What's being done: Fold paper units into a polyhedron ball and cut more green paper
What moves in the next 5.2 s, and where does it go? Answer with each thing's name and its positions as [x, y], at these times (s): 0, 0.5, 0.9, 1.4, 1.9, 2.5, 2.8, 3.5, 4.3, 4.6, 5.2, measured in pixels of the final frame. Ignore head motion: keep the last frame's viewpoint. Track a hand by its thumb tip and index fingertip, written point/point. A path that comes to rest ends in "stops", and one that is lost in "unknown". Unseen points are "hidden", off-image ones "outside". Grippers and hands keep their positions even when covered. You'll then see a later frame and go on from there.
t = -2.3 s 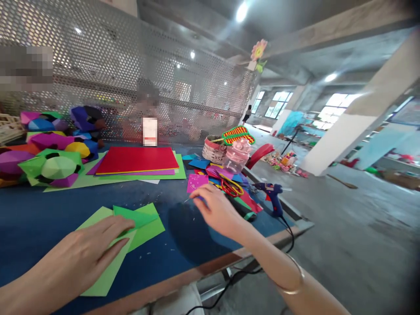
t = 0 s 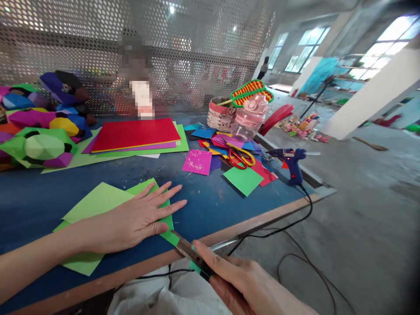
black and green utility knife: [203, 265] [203, 270] [203, 272] [199, 273] [204, 261] [197, 262] [195, 265] [216, 243] [219, 243] [218, 244] [216, 249]
green paper with diagonal fold: [163, 219] [165, 220] [165, 221] [165, 220] [161, 223] [155, 230] [154, 231] [179, 216] [170, 216] stops
light green paper sheet: [97, 219] [97, 219] [97, 219] [97, 219] [95, 214] [93, 229] [92, 230] [111, 237] [116, 245] stops
light green paper sheet: hidden hidden hidden hidden hidden hidden hidden [86, 227] [105, 201] stops
bright green paper sheets: [140, 190] [140, 190] [140, 190] [140, 190] [133, 188] stops
right hand: [213, 280]/[192, 242] [210, 289]/[194, 247] [209, 287]/[191, 245] [205, 290]/[188, 246] [214, 278]/[193, 241] [209, 279]/[188, 241] [204, 280]/[186, 239] [227, 251]/[205, 222] [226, 249]/[206, 220] [227, 253]/[207, 222] [227, 259]/[206, 228]

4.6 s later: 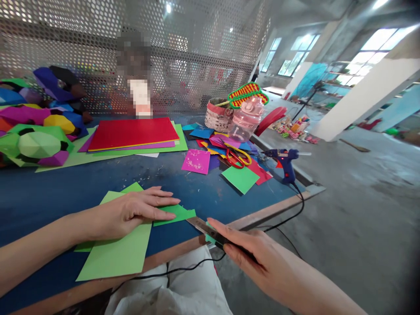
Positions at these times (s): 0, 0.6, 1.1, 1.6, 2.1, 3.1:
black and green utility knife: [220, 239] [217, 244] [218, 237] [218, 236] [214, 231] [214, 229]
light green paper sheet: [119, 242] [119, 242] [102, 248] [98, 199] stops
left hand: [154, 211]/[179, 219] [153, 210]/[178, 220] [155, 234]/[172, 194] [160, 211]/[190, 212] [162, 214]/[190, 209] [166, 216]/[191, 207]
right hand: [228, 247]/[208, 219] [227, 252]/[207, 224] [229, 245]/[208, 217] [230, 244]/[208, 217] [224, 240]/[205, 213] [222, 234]/[205, 213]

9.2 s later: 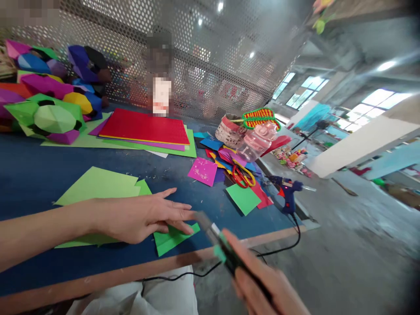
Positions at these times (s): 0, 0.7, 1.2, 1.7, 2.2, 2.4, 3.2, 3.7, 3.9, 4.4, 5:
green paper with diagonal fold: [171, 238] [172, 230] [170, 224] [160, 195] [148, 164] [143, 165] [150, 163] [148, 160] [149, 161] [141, 158] [116, 147]
narrow green paper strip: hidden [147, 276] [149, 273] [192, 210] [182, 180] stops
left hand: [169, 225]/[200, 233] [157, 236]/[163, 221] [159, 232]/[163, 219] unknown

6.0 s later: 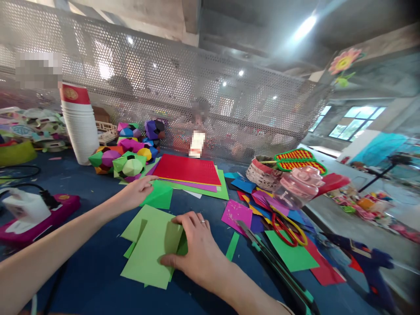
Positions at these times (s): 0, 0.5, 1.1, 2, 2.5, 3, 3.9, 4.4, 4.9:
light green paper sheet: [153, 252] [170, 224] [174, 207] [166, 235] [168, 228] [168, 225] [168, 227] [170, 230] [170, 232]
left hand: [157, 187]/[160, 181] [171, 187]/[172, 184] [178, 206]/[181, 201] [177, 217]/[179, 202] [176, 212]/[176, 200] [175, 209]/[176, 198] [175, 211]/[176, 201] [176, 213]/[176, 203] [177, 214]/[177, 203]
right hand: [160, 265]/[172, 227] [190, 215]/[192, 207] [201, 215]/[197, 199] [195, 242]/[177, 236] [189, 299]/[190, 293] unknown

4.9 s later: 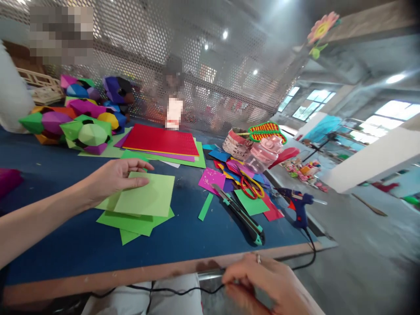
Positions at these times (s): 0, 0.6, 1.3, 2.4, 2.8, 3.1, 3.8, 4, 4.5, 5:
light green paper sheet: [146, 194] [157, 205] [158, 208] [168, 201] [172, 198] [168, 197] [166, 190] [164, 190] [157, 190] [159, 200]
left hand: [153, 179]/[153, 171] [157, 189]/[160, 178] [150, 223]/[158, 231] [164, 210]/[167, 173] [163, 199]/[163, 168] [163, 201]/[172, 185] [161, 196]/[166, 187] [160, 194]/[164, 184] [160, 182]/[157, 163] [159, 194]/[148, 202]
right hand: [231, 285]/[224, 290] [171, 212]/[162, 211] [172, 223]/[170, 228] [191, 208]/[182, 211] [195, 206]/[185, 206] [189, 206]/[179, 210] [178, 194]/[183, 212] [177, 192]/[180, 206] [175, 191]/[175, 189] [172, 199]/[170, 209]

